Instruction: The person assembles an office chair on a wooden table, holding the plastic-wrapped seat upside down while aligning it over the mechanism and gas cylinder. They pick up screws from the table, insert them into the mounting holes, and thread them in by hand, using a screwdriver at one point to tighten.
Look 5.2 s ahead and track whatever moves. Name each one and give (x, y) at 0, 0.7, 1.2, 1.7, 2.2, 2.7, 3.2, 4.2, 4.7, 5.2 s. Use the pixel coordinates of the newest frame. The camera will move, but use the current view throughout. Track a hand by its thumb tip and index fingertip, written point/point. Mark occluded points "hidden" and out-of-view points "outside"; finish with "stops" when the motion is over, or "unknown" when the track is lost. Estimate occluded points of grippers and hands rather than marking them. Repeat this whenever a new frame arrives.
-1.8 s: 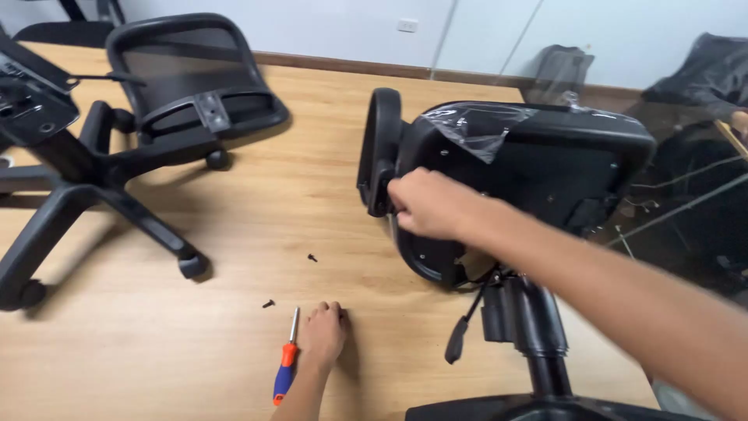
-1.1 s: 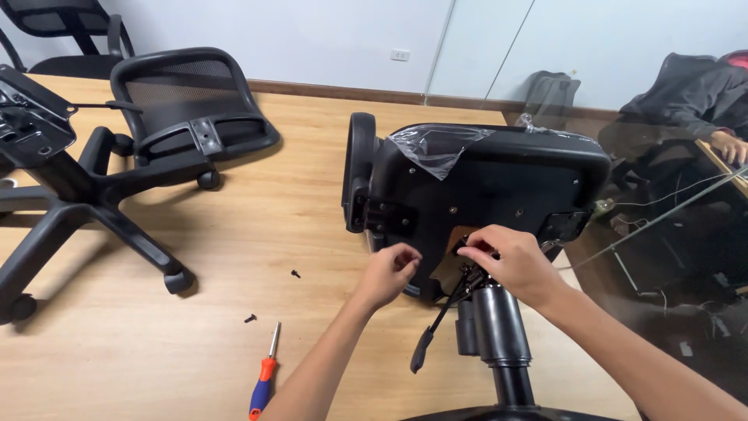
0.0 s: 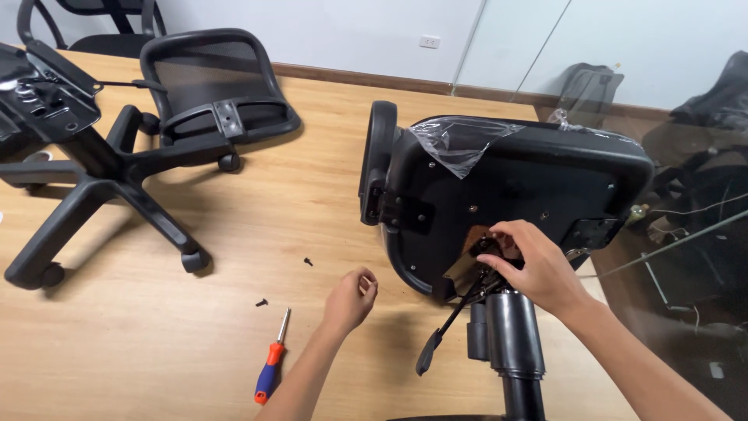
black chair seat with armrests: (510, 196) (510, 196) (510, 196) (519, 192) (514, 191) (516, 192) (506, 188) (532, 182) stops
orange and blue screwdriver: (275, 357) (277, 345) (457, 285) (502, 318) (506, 305) (507, 303) (512, 300) (484, 289) (476, 292) (470, 298)
left hand: (375, 286)/(373, 283) (277, 350)/(271, 344) (456, 265)/(452, 268) (472, 176)/(469, 103) (478, 168)/(486, 127) (488, 173)/(492, 125) (484, 170)/(486, 127) (493, 184)/(529, 120) (495, 176)/(548, 129) (474, 175)/(521, 133)
right hand: (483, 261)/(494, 232) (449, 243)/(449, 226) (445, 287)/(438, 285) (489, 326)/(479, 321) (488, 314)/(478, 313) (490, 312)/(479, 313) (503, 308)/(482, 316) (473, 301)/(459, 308) (469, 302)/(449, 310) (463, 307)/(444, 316)

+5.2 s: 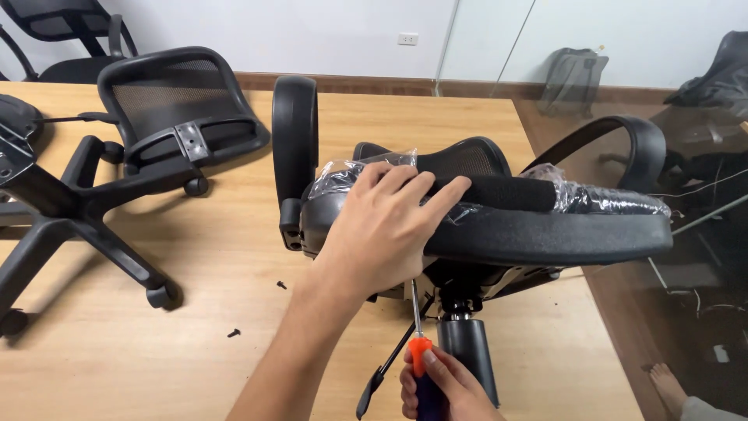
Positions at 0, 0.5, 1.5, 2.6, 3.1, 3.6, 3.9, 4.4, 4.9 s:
black chair seat with armrests: (482, 227) (479, 231) (467, 233) (473, 234) (475, 230) (475, 231) (485, 224) (478, 218) (458, 213)
orange and blue screwdriver: (421, 353) (418, 358) (432, 365) (412, 363) (414, 362) (425, 364) (422, 370) (402, 392) (407, 389)
left hand: (413, 221)/(458, 175) (401, 237)/(441, 191) (384, 256)/(423, 198) (395, 253)/(433, 194) (396, 251)/(434, 189) (411, 238)/(453, 186) (431, 231)/(472, 176) (438, 229)/(469, 170) (413, 186)/(426, 132)
right hand: (424, 350)/(406, 360) (425, 354)/(404, 360) (448, 350)/(416, 356) (416, 296)/(397, 302) (421, 285)/(410, 306) (419, 291)/(417, 304) (426, 293)/(428, 303) (370, 326)/(378, 350) (377, 321)/(380, 343)

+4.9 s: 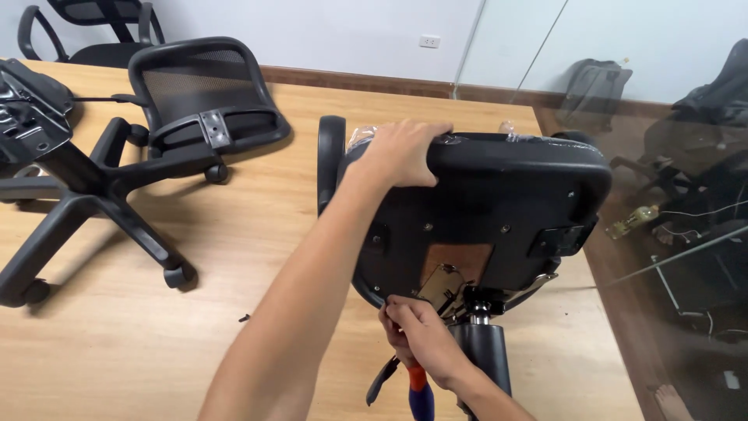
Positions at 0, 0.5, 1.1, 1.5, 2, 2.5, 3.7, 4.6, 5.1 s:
black chair seat with armrests: (473, 208) (474, 205) (474, 205) (474, 205) (474, 205) (474, 205) (474, 205) (492, 207) (500, 216)
orange and blue screwdriver: (417, 377) (397, 348) (306, 356) (314, 357) (318, 377) (296, 388) hidden hidden (280, 392)
small black screw: (387, 302) (343, 289) (293, 274) (301, 307) (320, 331) (307, 313) (446, 274) (442, 262) (432, 263)
left hand: (431, 178)/(447, 124) (374, 208)/(376, 187) (293, 287)/(301, 268) (297, 310)/(302, 301) (328, 346)/(329, 344) (320, 353)/(318, 351) (430, 230)/(419, 213) (466, 196)/(491, 156) (458, 214)/(511, 155)
right hand: (390, 308)/(392, 330) (400, 260)/(394, 279) (291, 283)/(287, 300) (305, 305)/(298, 313) (324, 338)/(315, 334) (313, 316)/(305, 311) (443, 292)/(449, 278) (439, 278)/(447, 266) (431, 277)/(440, 265)

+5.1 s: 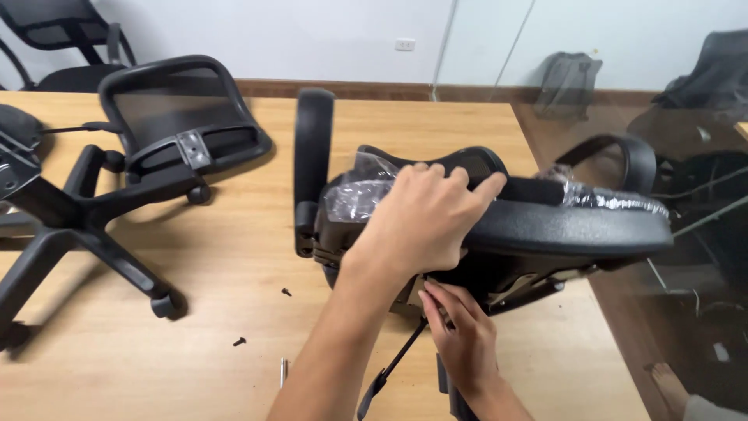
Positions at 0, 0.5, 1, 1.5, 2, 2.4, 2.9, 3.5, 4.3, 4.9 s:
left hand: (447, 231)/(495, 171) (421, 232)/(473, 184) (435, 234)/(498, 186) (454, 233)/(507, 186) (461, 233)/(513, 189) (453, 233)/(515, 184) (449, 244)/(510, 192) (450, 240)/(516, 194) (464, 232)/(514, 199) (454, 234)/(515, 191)
right hand: (424, 294)/(432, 281) (432, 298)/(435, 290) (444, 294)/(440, 292) (450, 292)/(446, 284) (443, 286)/(444, 281) (447, 288)/(443, 283) (439, 293)/(439, 287) (438, 292)/(439, 292) (442, 289)/(433, 289) (432, 291)/(433, 297)

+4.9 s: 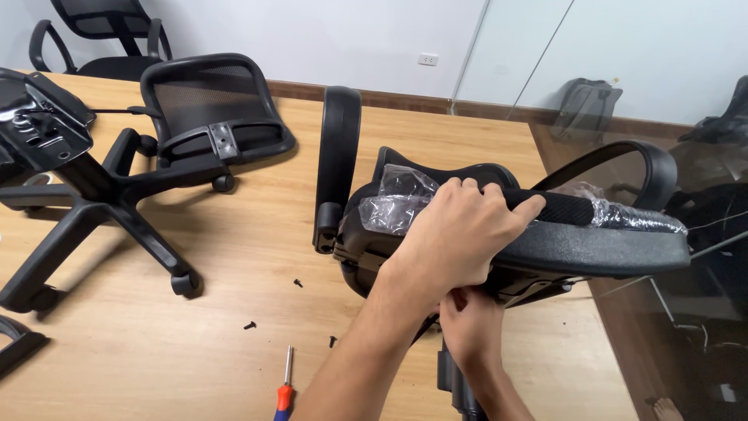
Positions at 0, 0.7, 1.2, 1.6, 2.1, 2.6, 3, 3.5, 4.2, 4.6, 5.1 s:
left hand: (470, 230)/(533, 192) (468, 238)/(530, 199) (458, 239)/(528, 192) (457, 242)/(526, 190) (456, 241)/(525, 189) (456, 241)/(523, 189) (454, 240)/(521, 192) (445, 236)/(516, 186) (456, 234)/(523, 181) (472, 230)/(529, 187) (479, 224)/(531, 192)
right hand: (443, 286)/(443, 293) (447, 289)/(445, 298) (433, 287)/(423, 299) (451, 282)/(421, 300) (439, 286)/(425, 295) (442, 286)/(433, 289) (441, 284)/(430, 284) (439, 282)/(433, 287) (447, 273)/(439, 291) (455, 275)/(445, 289) (446, 270)/(439, 282)

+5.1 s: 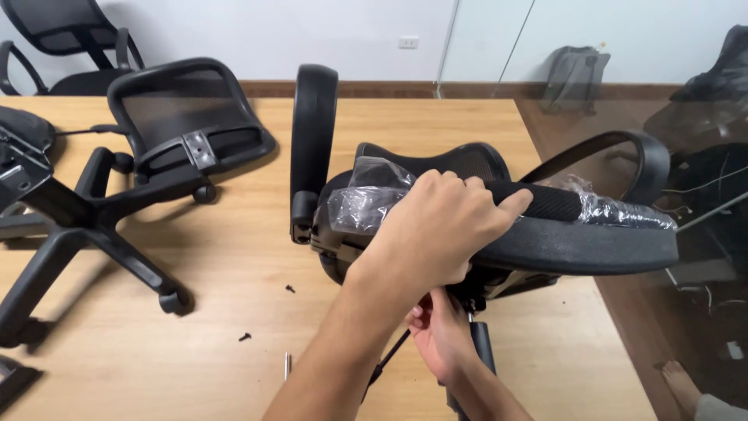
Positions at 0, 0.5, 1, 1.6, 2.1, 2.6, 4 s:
left hand: (453, 232)/(504, 196) (421, 249)/(489, 190) (416, 258)/(485, 197) (424, 253)/(494, 198) (443, 248)/(509, 195) (435, 245)/(498, 197) (432, 252)/(502, 193)
right hand: (429, 275)/(423, 289) (420, 287)/(416, 297) (422, 290)/(416, 303) (418, 292)/(416, 315) (421, 294)/(428, 303) (425, 299)/(424, 302) (428, 293)/(425, 300)

